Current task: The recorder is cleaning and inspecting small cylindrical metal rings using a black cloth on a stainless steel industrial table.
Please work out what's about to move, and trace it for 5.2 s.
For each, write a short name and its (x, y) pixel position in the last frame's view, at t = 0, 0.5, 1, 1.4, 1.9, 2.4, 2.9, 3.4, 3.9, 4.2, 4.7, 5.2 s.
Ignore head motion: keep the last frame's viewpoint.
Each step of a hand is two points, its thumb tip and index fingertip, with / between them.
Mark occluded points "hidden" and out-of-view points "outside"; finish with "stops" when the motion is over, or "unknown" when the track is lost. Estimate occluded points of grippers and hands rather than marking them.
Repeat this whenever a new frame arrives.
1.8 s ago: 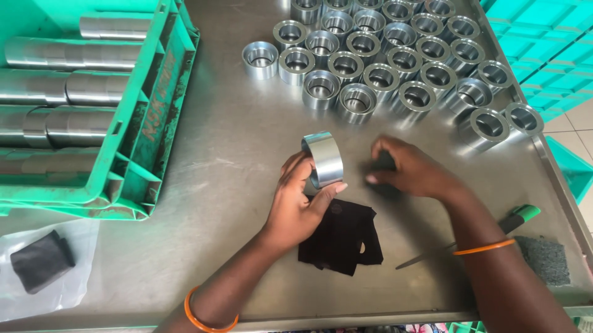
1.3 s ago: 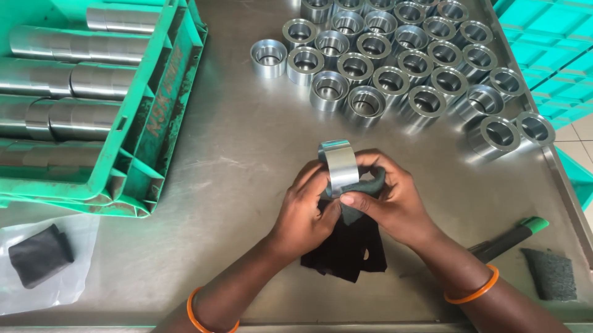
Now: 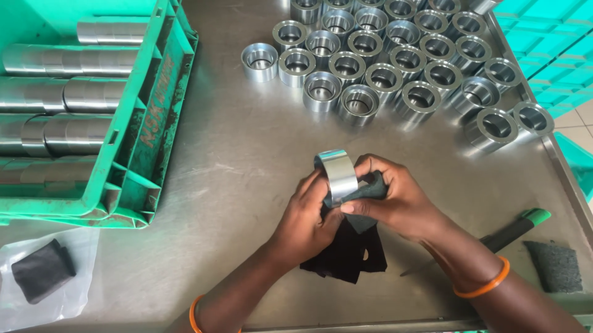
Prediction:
shiny metal ring: (336, 175) (338, 174) (339, 174) (344, 177) (364, 188) (359, 189) (362, 184) (326, 174) (345, 186) (321, 177) (312, 184) (302, 194)
dark green abrasive pad: (365, 200) (367, 191) (370, 193) (391, 241) stops
left hand: (340, 209)/(339, 175) (342, 208)/(345, 182) (346, 210)/(348, 179) (352, 208)/(351, 178) (369, 225)/(369, 197) (366, 221)/(365, 201) (367, 219)/(363, 189) (290, 159)/(311, 167) (322, 174)/(342, 185) (291, 156)/(310, 169) (265, 153)/(323, 160) (283, 159)/(317, 164)
right hand: (345, 207)/(351, 186) (359, 180)/(355, 174) (358, 195)/(354, 180) (363, 163)/(346, 156) (354, 186)/(340, 168) (353, 183)/(350, 156) (351, 184)/(334, 170) (346, 178)/(331, 150) (334, 193)/(338, 174) (332, 197)/(323, 156) (318, 228)/(315, 211) (301, 264)/(290, 210)

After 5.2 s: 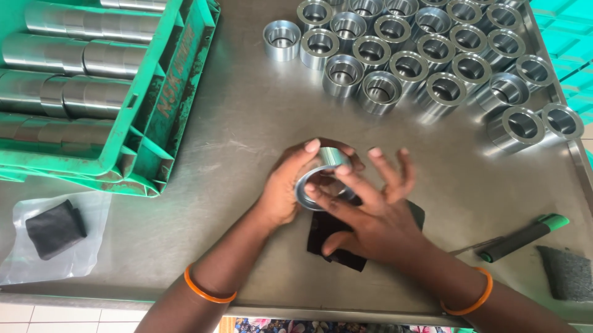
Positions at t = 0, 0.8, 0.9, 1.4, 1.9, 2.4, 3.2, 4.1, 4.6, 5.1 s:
shiny metal ring: (323, 179) (314, 161) (312, 161) (307, 157) (307, 157) (307, 157) (338, 170) (331, 171) stops
black cloth: (335, 242) (346, 238) (346, 238) (367, 160) (346, 176) (384, 170) (358, 164) (332, 175) (325, 184) (336, 171)
left hand: (311, 141)/(344, 151) (328, 179)/(327, 133) (323, 181)/(324, 132) (330, 155)/(321, 121) (334, 157)/(331, 149) (292, 198)/(285, 127) (346, 202)/(347, 147) (335, 200)/(340, 144) (332, 200)/(342, 145) (335, 198)/(342, 149)
right hand: (317, 249)/(311, 194) (353, 233)/(356, 203) (355, 229)/(367, 213) (388, 153)/(383, 131) (370, 186)/(361, 167) (388, 159)/(384, 141) (370, 167)/(365, 154) (361, 188)/(338, 159) (356, 213)/(332, 190) (360, 189)/(337, 157)

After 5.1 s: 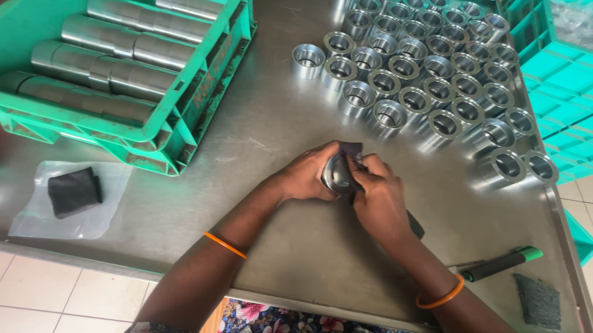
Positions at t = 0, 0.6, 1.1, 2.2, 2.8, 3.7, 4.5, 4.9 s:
shiny metal ring: (336, 174) (335, 172) (337, 168) (326, 151) hidden (268, 115) stops
shiny metal ring: (388, 118) (388, 118) (388, 118) (388, 118) (388, 118) (388, 118) (395, 130) (394, 159)
black cloth: (347, 167) (349, 169) (347, 176) (373, 205) (67, 158) (327, 168) (442, 145) (388, 169)
left hand: (336, 200)/(348, 157) (333, 197)/(351, 147) (331, 197)/(349, 148) (324, 172)/(324, 128) (300, 122)/(279, 87) (306, 146)/(298, 118) (385, 146)/(386, 133) (388, 191)/(386, 164)
right hand: (361, 192)/(345, 160) (372, 196)/(354, 167) (376, 206)/(352, 186) (371, 227)/(372, 216) (120, 168)/(76, 157) (349, 150)/(333, 138) (458, 145)/(450, 136) (390, 167)/(386, 148)

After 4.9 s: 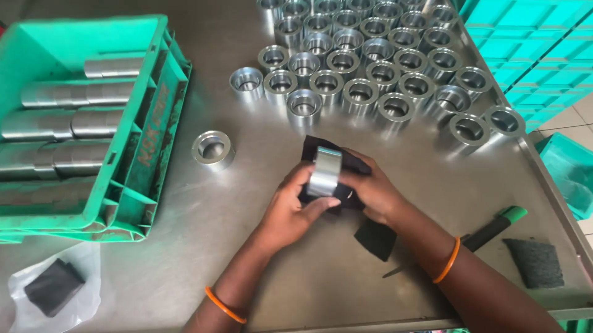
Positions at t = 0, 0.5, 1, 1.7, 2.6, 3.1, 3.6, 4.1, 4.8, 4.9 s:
shiny metal ring: (324, 172) (337, 183) (336, 181) (348, 188) (346, 187) (338, 188) (339, 187) (317, 178) (339, 220) (342, 221)
black cloth: (337, 174) (350, 168) (353, 167) (333, 171) (328, 172) (338, 165) (347, 167) (338, 243) (321, 243) (321, 243)
dark green abrasive pad: (375, 238) (375, 238) (375, 238) (375, 238) (375, 238) (375, 238) (375, 238) (375, 238) (367, 175) (370, 171)
left hand: (336, 202)/(328, 174) (348, 211)/(346, 193) (344, 215)/(345, 193) (347, 225)/(345, 203) (342, 225)/(345, 198) (343, 225)/(344, 203) (348, 225)/(350, 199) (335, 213)/(329, 181) (351, 241)/(352, 222) (352, 241)/(354, 223)
right hand: (338, 173)/(331, 153) (339, 177)/(348, 160) (346, 174)/(346, 159) (338, 187)/(333, 175) (336, 184)/(330, 179) (332, 186)/(326, 168) (337, 183)/(339, 163) (342, 194)/(333, 193) (382, 163)/(376, 157) (382, 152)/(374, 152)

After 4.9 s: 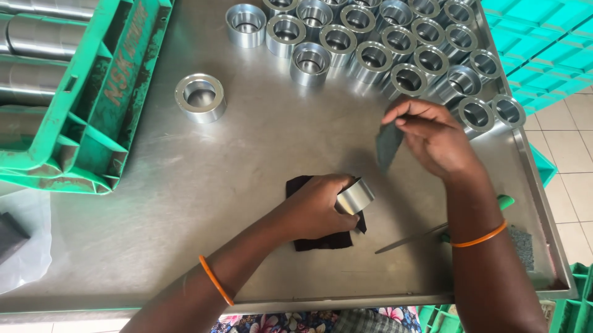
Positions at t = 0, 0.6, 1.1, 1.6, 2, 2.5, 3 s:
dark green abrasive pad: (388, 145) (363, 154) (340, 163) hidden hidden hidden hidden
left hand: (355, 218)/(357, 200) (364, 217)/(363, 204) (353, 213)/(357, 200) (355, 212)/(363, 193) (355, 211)/(362, 195) (352, 205)/(357, 192) (353, 211)/(360, 195)
right hand: (399, 126)/(388, 125) (317, 162)/(303, 160) (328, 145)/(308, 152) (324, 150)/(301, 149) (326, 146)/(304, 146) (305, 148)/(291, 146) (299, 173)/(290, 158)

